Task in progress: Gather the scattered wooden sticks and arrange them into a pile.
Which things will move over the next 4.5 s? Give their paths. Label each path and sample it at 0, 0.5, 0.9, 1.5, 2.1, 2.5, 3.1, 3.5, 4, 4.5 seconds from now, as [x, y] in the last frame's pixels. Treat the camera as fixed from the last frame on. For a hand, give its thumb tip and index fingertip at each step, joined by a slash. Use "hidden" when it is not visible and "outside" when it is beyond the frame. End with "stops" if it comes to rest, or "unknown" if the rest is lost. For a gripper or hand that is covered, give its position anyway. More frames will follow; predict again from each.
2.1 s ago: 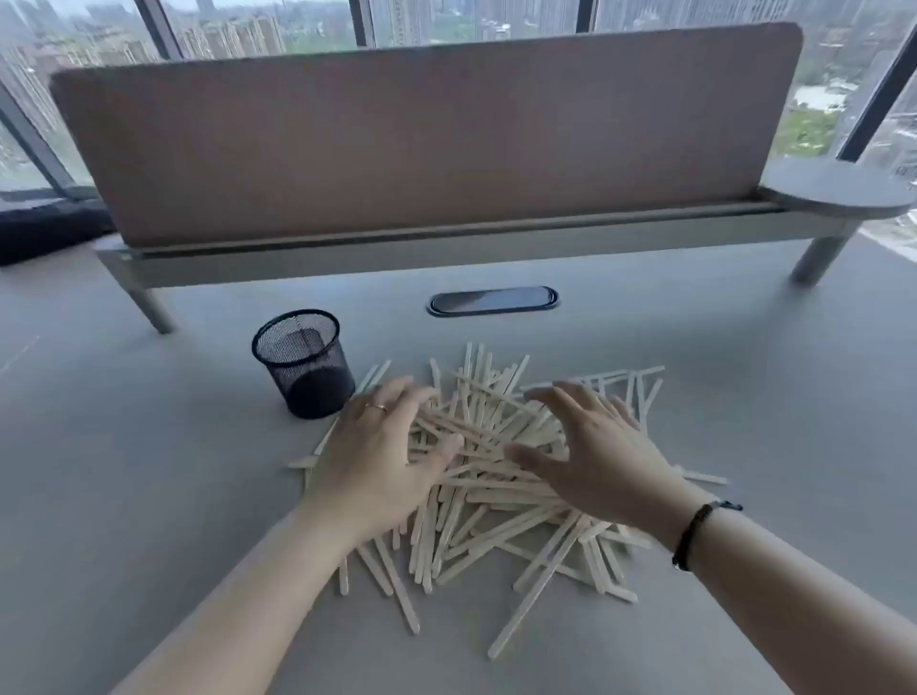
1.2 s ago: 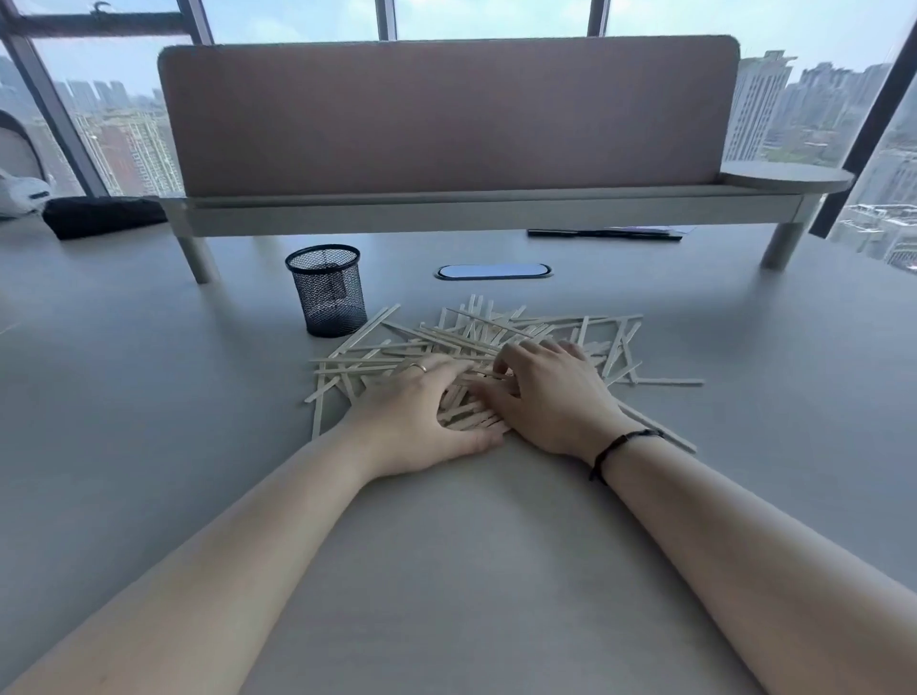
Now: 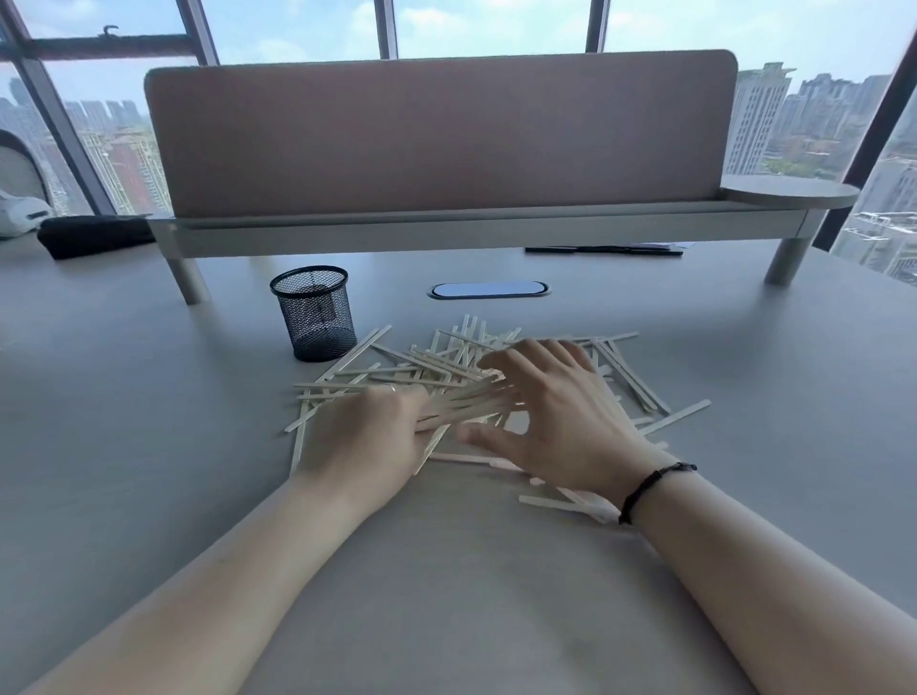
pile of wooden sticks: [473, 373] [473, 373] [473, 373] [473, 373] [463, 398] [473, 396] [473, 399] [471, 402] [471, 399] [475, 392]
bundle of wooden sticks: [444, 410] [454, 410] [450, 423] [421, 396] [346, 395] [417, 426] [381, 398] [389, 409] stops
left hand: [435, 414]/[406, 425] [416, 420]/[397, 430] [446, 421]/[426, 424] [430, 401]/[409, 413] [387, 389]/[352, 400] [466, 437]/[437, 400] [439, 396]/[384, 384] [455, 424]/[385, 398] [444, 426]/[393, 389] [428, 425]/[403, 400]
right hand: [457, 426]/[483, 371] [514, 411]/[512, 395] [468, 436]/[458, 374] [406, 420]/[427, 326] [524, 386]/[577, 350] [488, 411]/[526, 355] [478, 423]/[546, 384] [578, 580]/[504, 403] [533, 446]/[519, 389] [533, 431]/[521, 401]

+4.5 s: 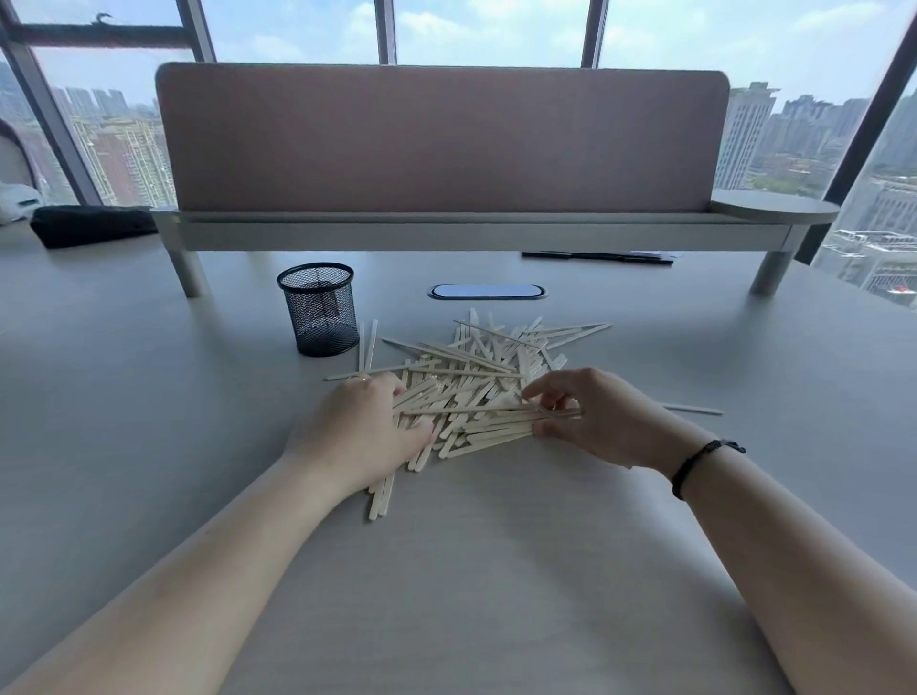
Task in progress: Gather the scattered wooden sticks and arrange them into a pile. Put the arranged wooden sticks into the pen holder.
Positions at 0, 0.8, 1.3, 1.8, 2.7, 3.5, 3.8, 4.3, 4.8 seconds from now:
black mesh pen holder: [319, 310] [319, 310] [319, 310] [319, 310] [319, 310] [319, 310] [319, 310] [319, 310] [335, 353]
pile of wooden sticks: [476, 390] [480, 378] [480, 368] [440, 377] stops
bundle of wooden sticks: [401, 403] [402, 398] [395, 391] [336, 340] [280, 325] [107, 221] [138, 102] [284, 267] [280, 318]
bundle of wooden sticks: [530, 420] [509, 414] [502, 408] [490, 357] [536, 354] [503, 366] [471, 370] [457, 380] [459, 377]
left hand: [433, 418]/[408, 394] [420, 412]/[393, 418] [399, 395]/[381, 408] [431, 329]/[396, 382] [390, 338]/[347, 392] [322, 276]/[303, 338] [254, 107]/[258, 166] [320, 227]/[314, 232] [311, 322]/[320, 302]
right hand: [532, 427]/[521, 398] [506, 421]/[514, 409] [504, 408]/[521, 416] [480, 369]/[513, 390] [494, 366]/[532, 394] [505, 367]/[520, 380] [463, 372]/[484, 376] [445, 385]/[467, 385] [442, 378]/[467, 385]

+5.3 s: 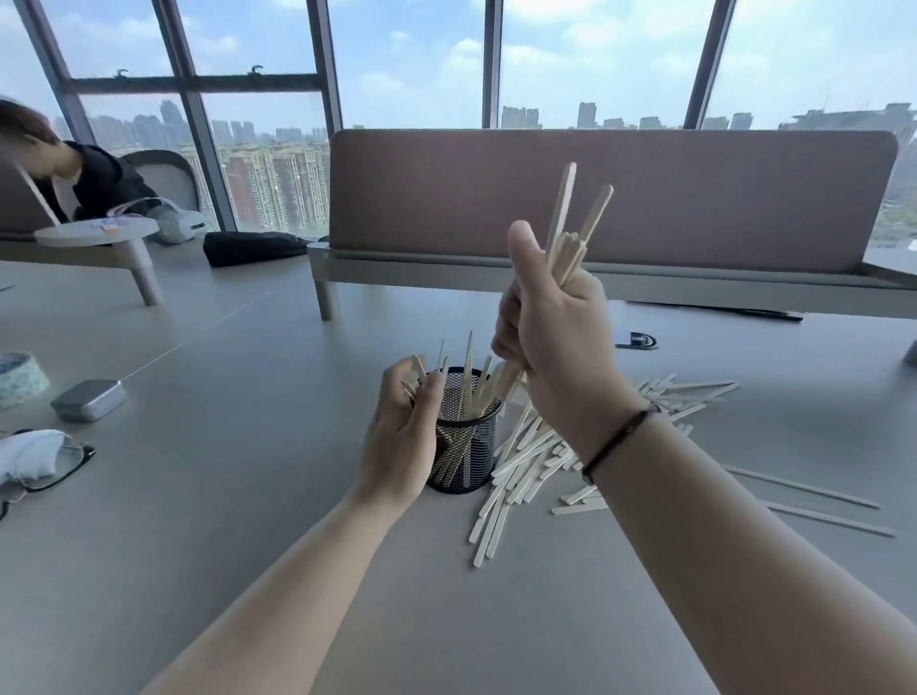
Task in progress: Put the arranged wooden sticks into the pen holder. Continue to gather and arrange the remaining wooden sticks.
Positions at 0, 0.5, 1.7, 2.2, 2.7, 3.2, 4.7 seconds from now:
pile of wooden sticks: [562, 451] [562, 451] [605, 436] [628, 449] [615, 442] [621, 462] [675, 513]
bundle of wooden sticks: [547, 294] [470, 391] hidden hidden hidden hidden hidden
left hand: [436, 374]/[430, 364] [446, 378]/[411, 337] [622, 449]/[522, 387] [659, 515]/[610, 408] [643, 509]/[575, 394] [632, 535]/[607, 424] [661, 569]/[638, 457]
right hand: [512, 232]/[541, 305] [449, 307]/[453, 309] [638, 467]/[644, 415] [670, 386]/[664, 386] [639, 399]/[643, 381] [627, 435]/[646, 443] [704, 407]/[710, 408]

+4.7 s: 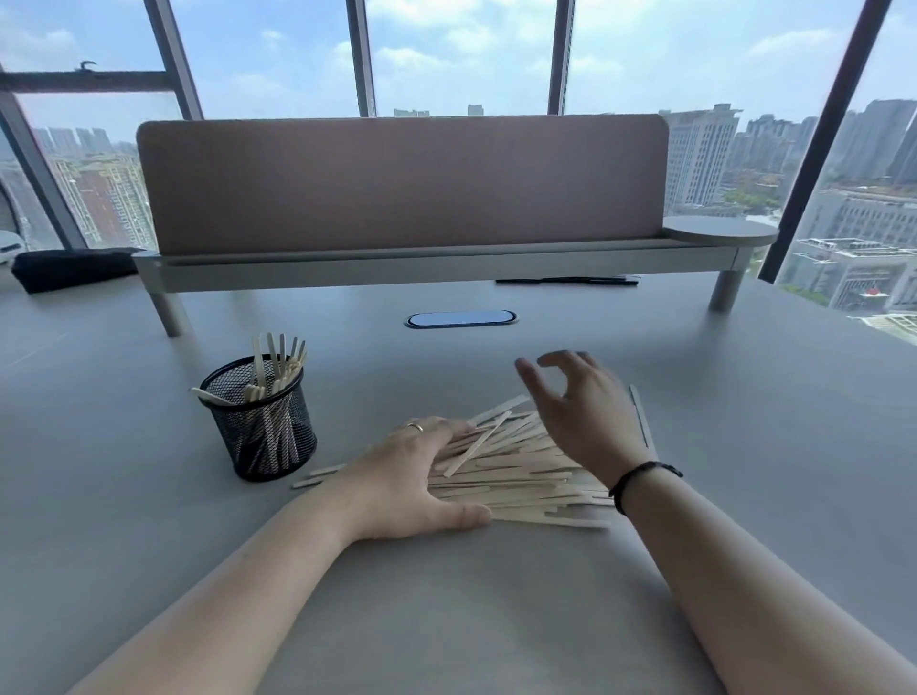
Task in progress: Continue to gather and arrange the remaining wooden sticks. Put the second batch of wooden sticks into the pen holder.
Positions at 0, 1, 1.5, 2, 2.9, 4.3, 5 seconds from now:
pile of wooden sticks: [509, 466] [498, 469] [485, 456] [485, 461] [513, 458] stops
bundle of wooden sticks: hidden hidden hidden [430, 446] [390, 415] [335, 356] [362, 418]
bundle of wooden sticks: hidden hidden hidden [526, 432] [516, 419] [444, 310] [460, 395]
left hand: [492, 519]/[478, 421] [493, 504]/[475, 419] [481, 483]/[466, 420] [468, 458]/[471, 412] [430, 433]/[385, 418] [373, 326]/[338, 379] [401, 382]/[370, 435]
right hand: [519, 364]/[538, 366] [496, 418]/[509, 417] [459, 460]/[479, 426] [465, 443]/[526, 433] [470, 439]/[541, 424] [411, 318]/[466, 360] [418, 356]/[437, 390]

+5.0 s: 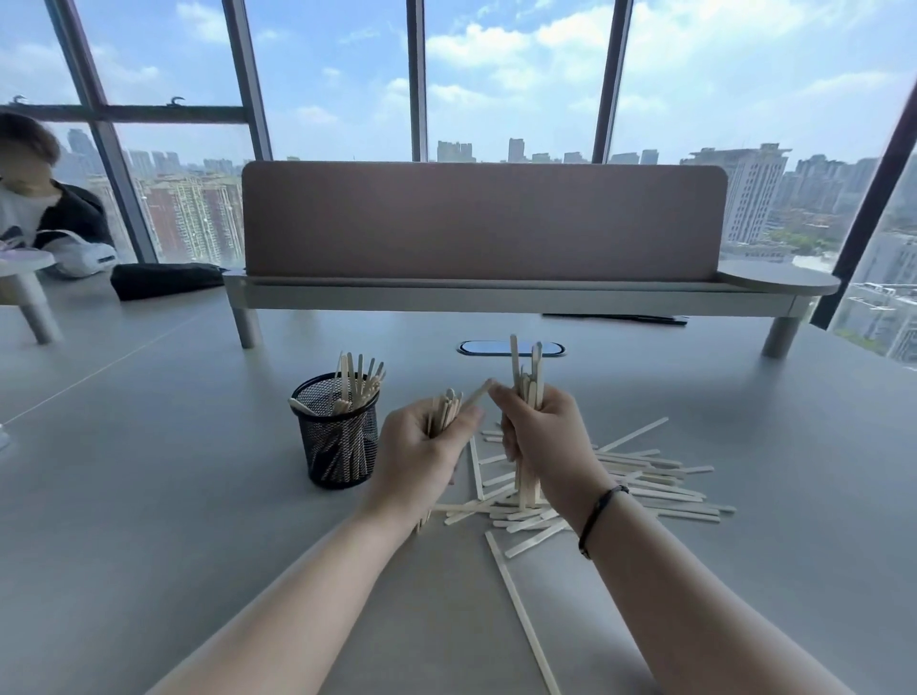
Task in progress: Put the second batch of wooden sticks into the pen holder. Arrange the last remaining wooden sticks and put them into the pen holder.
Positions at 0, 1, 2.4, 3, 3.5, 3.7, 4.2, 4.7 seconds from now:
pile of wooden sticks: [595, 487] [595, 487] [595, 487] [595, 487] [585, 510] [582, 504] [559, 489] [531, 478]
bundle of wooden sticks: [437, 437] [425, 428] [319, 389] hidden hidden hidden hidden hidden
bundle of wooden sticks: [527, 423] [528, 436] [360, 380] hidden hidden hidden hidden hidden
left hand: [474, 407]/[444, 454] [467, 386]/[428, 450] [309, 307]/[325, 326] [311, 309]/[309, 303] [610, 613]/[602, 500] [591, 549]/[569, 466] [513, 452]/[483, 439] [513, 453]/[488, 446]
right hand: [490, 384]/[506, 417] [486, 384]/[521, 424] [337, 290]/[337, 322] [395, 328]/[385, 325] [597, 444]/[601, 426] [568, 457]/[570, 440] [629, 587]/[573, 461] [531, 517]/[529, 432]

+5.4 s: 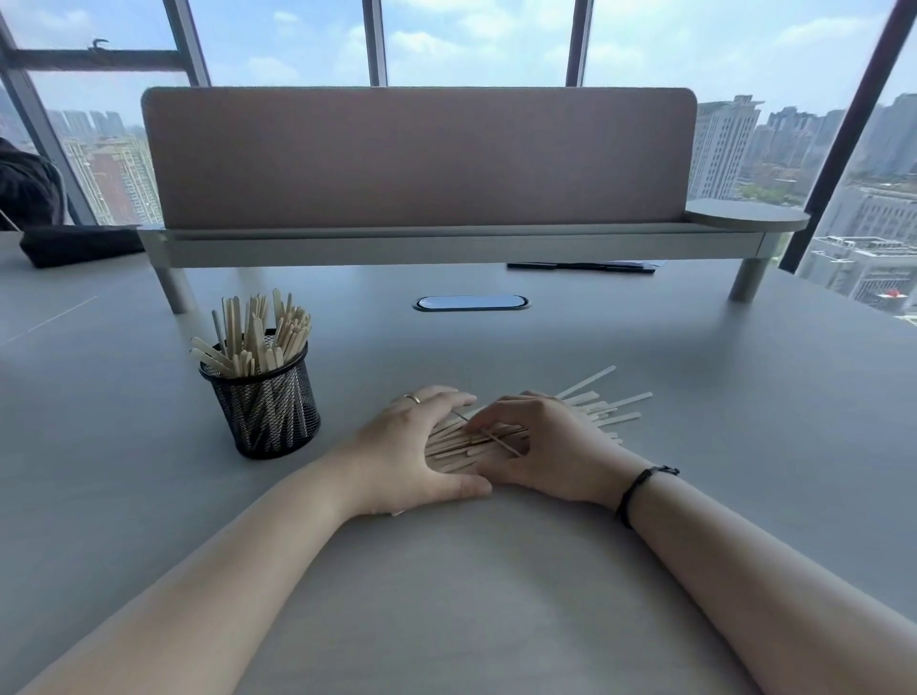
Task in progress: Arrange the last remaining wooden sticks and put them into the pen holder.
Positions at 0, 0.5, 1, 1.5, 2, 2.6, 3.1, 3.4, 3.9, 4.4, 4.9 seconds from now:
pile of wooden sticks: [473, 440] [504, 437] [491, 441] [490, 445] [490, 444] [479, 448] [470, 465] [470, 465] [470, 465] [412, 471] [379, 469]
bundle of wooden sticks: hidden hidden hidden hidden hidden [459, 440] [460, 422] [449, 412] [409, 356] [374, 320] [355, 329]
left hand: [489, 490]/[477, 395] [475, 460]/[464, 404] [465, 479]/[460, 408] [482, 481]/[479, 416] [486, 483]/[464, 393] [501, 449]/[481, 423] [501, 435]/[449, 431] [492, 434]/[436, 412] [438, 357]/[399, 371] [394, 333]/[384, 342] [391, 332]/[363, 385]
right hand: [473, 467]/[466, 431] [581, 368]/[593, 393] [550, 387]/[574, 384] [516, 404]/[539, 400] [538, 381]/[554, 380] [487, 402]/[492, 405] [527, 351]/[524, 382] [507, 370]/[508, 364] [468, 422]/[489, 360] [389, 483]/[412, 456] [402, 465]/[435, 460]

